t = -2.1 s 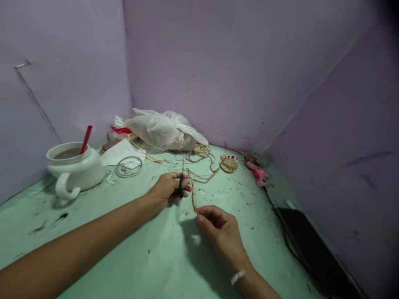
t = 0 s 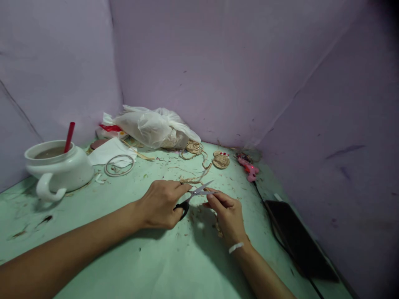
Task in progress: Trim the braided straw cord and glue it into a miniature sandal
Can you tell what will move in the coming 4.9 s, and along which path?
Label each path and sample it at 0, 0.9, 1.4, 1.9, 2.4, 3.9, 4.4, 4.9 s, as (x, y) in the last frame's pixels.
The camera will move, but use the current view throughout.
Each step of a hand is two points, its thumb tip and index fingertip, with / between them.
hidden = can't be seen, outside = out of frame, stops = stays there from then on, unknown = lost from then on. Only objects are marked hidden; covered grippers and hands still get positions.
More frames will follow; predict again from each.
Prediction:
black-handled scissors: (190, 197) (189, 196) (188, 196) (176, 183) (178, 176) (190, 196) (188, 196) (177, 174)
braided straw cord: (203, 190) (201, 191) (199, 191) (192, 195) (188, 198) (203, 191) stops
left hand: (180, 206)/(192, 189) (177, 205)/(191, 188) (171, 203)/(191, 190) (186, 184)/(182, 187) (187, 187)/(182, 175) (174, 205)/(191, 190) (172, 203)/(189, 193) (181, 185)/(181, 177)
right hand: (206, 194)/(203, 190) (203, 197)/(200, 193) (203, 198)/(199, 195) (195, 200)/(192, 205) (187, 207)/(183, 207) (202, 199)/(200, 195) stops

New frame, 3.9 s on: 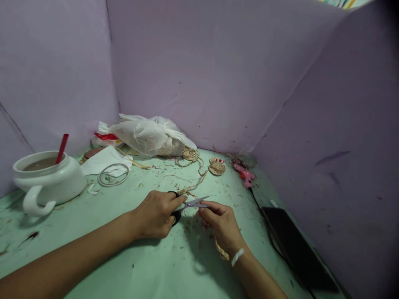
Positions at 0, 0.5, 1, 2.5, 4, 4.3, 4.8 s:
black-handled scissors: (186, 206) (184, 205) (173, 183) (185, 205) hidden (166, 174) (182, 187)
braided straw cord: (198, 200) (197, 199) (197, 200) (200, 198) (183, 204) (182, 205) (188, 211)
left hand: (170, 216)/(187, 199) (168, 213)/(185, 203) (176, 194)/(177, 186) (171, 215)/(186, 198) unknown
right hand: (198, 208)/(196, 204) (198, 208)/(195, 208) (196, 208)/(197, 207) (199, 209)/(198, 199) (184, 221)/(186, 216) (185, 222)/(188, 218) (185, 216)/(182, 215)

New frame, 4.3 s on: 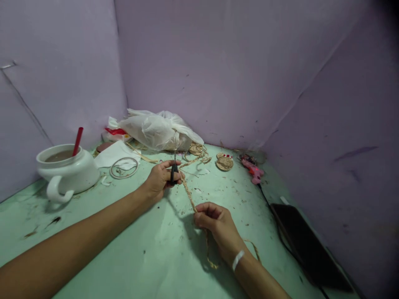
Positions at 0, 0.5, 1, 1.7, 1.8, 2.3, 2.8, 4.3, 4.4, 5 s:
black-handled scissors: (175, 168) (190, 180) (187, 179) (194, 198) (194, 199) (193, 198) (195, 199) (182, 179) stops
braided straw cord: (190, 198) (196, 204) (198, 203) (211, 203) (210, 204) (211, 196) (212, 196) (187, 206) (185, 207) (191, 210)
left hand: (183, 175)/(179, 163) (197, 195)/(195, 178) (195, 190)/(193, 178) (183, 208)/(195, 191) (181, 208)/(195, 190) (179, 210)/(197, 193) (182, 212)/(195, 198) (192, 186)/(187, 178) (189, 187)/(185, 176) (190, 188)/(185, 172)
right hand: (193, 214)/(196, 210) (194, 208)/(190, 208) (198, 211)/(194, 203) (206, 201)/(205, 196) (206, 201)/(206, 196) (206, 199)/(204, 204) (208, 199)/(205, 199) (195, 220)/(185, 212) (194, 223)/(183, 218) (191, 215)/(185, 208)

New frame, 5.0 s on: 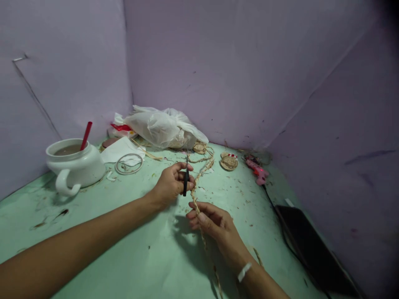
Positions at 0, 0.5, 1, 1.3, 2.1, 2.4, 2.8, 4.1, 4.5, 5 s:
black-handled scissors: (186, 174) (189, 175) (191, 178) (203, 195) (200, 194) (199, 189) (200, 195) (182, 167) (193, 169) (191, 167)
braided straw cord: (196, 208) (198, 204) (214, 192) (219, 195) (222, 194) (220, 195) (215, 197) (190, 211) (184, 212) (193, 204)
left hand: (196, 186)/(190, 170) (200, 186)/(192, 170) (197, 193)/(197, 181) (188, 205)/(203, 187) (184, 199)/(200, 191) (187, 199)/(200, 185) (186, 205)/(201, 187) (193, 177)/(190, 165) (196, 183)/(196, 169) (196, 184)/(194, 171)
right hand: (197, 213)/(191, 206) (195, 213)/(193, 212) (210, 198)/(209, 200) (216, 198)/(215, 198) (218, 198)/(217, 199) (217, 199)/(213, 188) (214, 201)/(209, 191) (188, 227)/(184, 226) (186, 227)/(184, 210) (190, 215)/(190, 217)

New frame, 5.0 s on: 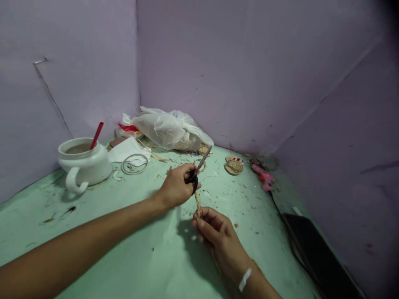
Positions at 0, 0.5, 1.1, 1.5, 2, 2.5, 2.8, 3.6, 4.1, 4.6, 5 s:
black-handled scissors: (197, 169) (199, 181) (206, 200) (205, 201) (192, 177) (190, 172) (190, 164) (201, 182) (203, 198) (201, 195) (199, 186)
braided straw cord: (199, 208) (218, 199) (224, 201) (222, 202) (215, 204) (200, 210) (199, 230) (207, 220) (231, 213) stops
left hand: (202, 187)/(200, 174) (205, 195)/(202, 188) (194, 210)/(206, 191) (191, 211)/(206, 193) (201, 187)/(197, 179) (200, 182)/(195, 170) (197, 180)/(195, 165) (207, 196)/(205, 183) (189, 205)/(202, 192) (189, 197)/(203, 187) (189, 195)/(201, 184)
right hand: (196, 219)/(195, 220) (215, 204)/(211, 202) (220, 201)/(217, 201) (219, 203)/(216, 206) (212, 207)/(210, 205) (203, 217)/(197, 213) (215, 273)/(204, 276) (205, 220)/(202, 215) (229, 199)/(230, 195) (225, 202)/(228, 198) (227, 199)/(229, 193)

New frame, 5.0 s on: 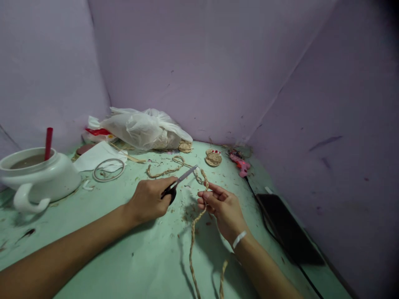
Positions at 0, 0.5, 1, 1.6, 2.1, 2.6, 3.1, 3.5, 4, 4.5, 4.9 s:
black-handled scissors: (177, 183) (183, 195) (183, 195) (182, 197) (182, 197) (172, 178) (173, 176) (182, 182) (181, 185) (184, 195) (184, 195)
braided straw cord: (205, 205) (201, 212) (203, 213) (205, 214) (208, 216) (202, 214) (180, 214) (186, 211) (191, 206) (205, 209) (205, 210)
left hand: (167, 193)/(179, 181) (172, 205)/(182, 188) (171, 207)/(182, 188) (166, 205)/(183, 191) (167, 204)/(184, 195) (178, 191)/(178, 179) (183, 187)/(177, 174) (187, 195)/(185, 183) (185, 196)/(185, 188) (170, 206)/(184, 188) (169, 205)/(185, 189)
right hand: (202, 191)/(205, 185) (196, 197)/(195, 193) (196, 198)/(194, 194) (197, 199)/(194, 197) (197, 198)/(195, 198) (193, 202)/(189, 195) (178, 214)/(176, 212) (181, 215)/(180, 214) (189, 203)/(187, 199) (197, 196)/(195, 193) (195, 197)/(194, 192)

